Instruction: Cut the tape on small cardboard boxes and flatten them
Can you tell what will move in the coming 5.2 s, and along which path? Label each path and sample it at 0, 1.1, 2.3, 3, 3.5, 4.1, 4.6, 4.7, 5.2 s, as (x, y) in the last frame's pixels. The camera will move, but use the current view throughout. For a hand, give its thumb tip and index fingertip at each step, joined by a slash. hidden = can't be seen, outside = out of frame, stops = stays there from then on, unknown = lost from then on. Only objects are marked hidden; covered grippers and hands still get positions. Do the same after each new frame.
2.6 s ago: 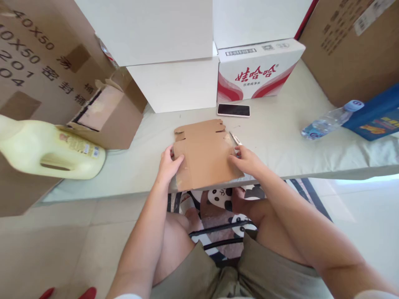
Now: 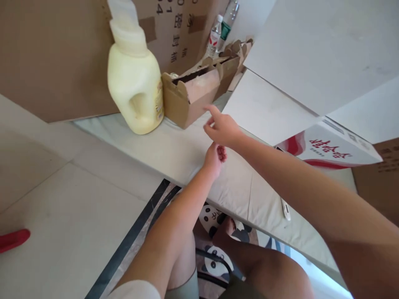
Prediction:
small brown cardboard box: (192, 96) (257, 157) (266, 188) (260, 175) (259, 180) (249, 148) (258, 173) (256, 172) (246, 183)
white utility knife: (286, 208) (286, 208) (286, 208) (286, 208) (286, 208) (286, 208) (286, 208) (286, 208) (285, 191)
left hand: (221, 142)/(221, 148) (232, 146)/(235, 145) (275, 157)/(263, 161) (270, 157)/(262, 157) (272, 168)/(271, 160) (242, 142)/(240, 141) (257, 185)/(249, 182) (258, 176)/(250, 170) (269, 165)/(265, 157)
right hand: (208, 129)/(202, 112) (267, 196)/(266, 195) (351, 234)/(342, 221) (316, 212)/(315, 186) (315, 204)/(302, 199) (310, 200)/(284, 182) (304, 204)/(298, 184) (300, 202)/(296, 183) (284, 199)/(285, 191)

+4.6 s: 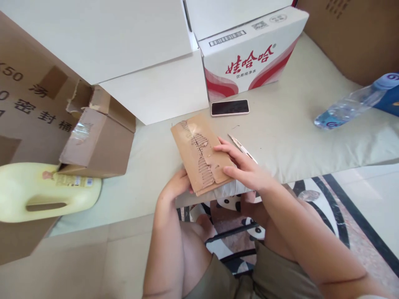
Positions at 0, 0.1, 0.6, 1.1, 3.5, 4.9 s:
small brown cardboard box: (201, 154) (202, 153) (199, 171) (205, 185) (189, 136) (198, 150)
white utility knife: (243, 149) (243, 149) (238, 145) (267, 132) hidden hidden
left hand: (199, 171)/(196, 170) (194, 162)/(191, 159) (171, 160)/(172, 151) (188, 170)/(190, 155) (158, 155)/(171, 153) (162, 156)/(162, 156)
right hand: (222, 169)/(213, 149) (222, 167)/(213, 149) (241, 154)/(241, 143) (259, 143)/(259, 123) (215, 161)/(215, 156) (234, 156)/(228, 144)

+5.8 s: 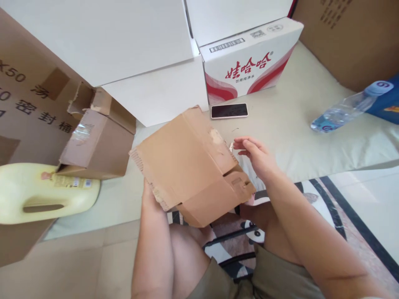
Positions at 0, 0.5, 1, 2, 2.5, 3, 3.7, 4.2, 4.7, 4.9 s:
small brown cardboard box: (190, 166) (188, 149) outside (316, 39) stops
small taped brown cardboard box: (97, 145) (97, 145) (97, 145) (97, 145) (119, 143) (205, 157) (192, 168) (176, 158) (196, 148) (209, 149)
left hand: (155, 160)/(163, 165) (143, 154)/(156, 148) (142, 160)/(156, 153) (112, 179)/(121, 183) (99, 196)/(106, 199) (135, 174)/(147, 171) (155, 164)/(156, 155) (134, 165)/(137, 156) (171, 159)/(180, 171) (191, 172)/(191, 182)
right hand: (240, 141)/(234, 143) (233, 153)/(235, 155) outside (115, 173)/(102, 164) (114, 166)/(113, 152) (206, 164)/(212, 143) (215, 164)/(213, 152) (216, 159)/(207, 157) (214, 177)/(206, 153) (223, 160)/(215, 150)

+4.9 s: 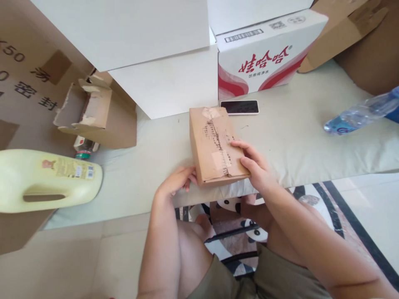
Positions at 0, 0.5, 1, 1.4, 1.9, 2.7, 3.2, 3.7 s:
small taped brown cardboard box: (217, 145) (194, 167) (197, 167) (200, 170) (240, 185) (251, 195) (250, 196) (248, 196)
white utility knife: (237, 165) (237, 165) (231, 155) (233, 161) (284, 140) (262, 162) (262, 165) (258, 169)
left hand: (199, 167)/(198, 178) (168, 154)/(164, 142) (168, 153)/(164, 145) (170, 155)/(166, 148) (200, 169)/(208, 151) (208, 173)/(215, 157) stops
right hand: (238, 156)/(228, 146) (225, 166)/(217, 153) (236, 166)/(232, 149) (237, 161)/(223, 156) (270, 129)/(267, 134) (234, 159)/(232, 157) (239, 163)/(231, 157) (236, 166)/(232, 162)

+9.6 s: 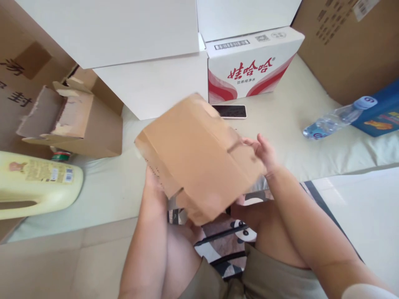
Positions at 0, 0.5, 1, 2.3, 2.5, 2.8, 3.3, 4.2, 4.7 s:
small taped brown cardboard box: (199, 158) (224, 132) hidden hidden hidden hidden hidden hidden hidden
small brown cardboard box with torn flaps: (78, 125) (78, 125) (78, 125) (86, 132) (108, 144) (162, 160) (189, 159) (185, 161) (196, 149)
right hand: (254, 134)/(237, 143) (264, 144)/(266, 147) unknown

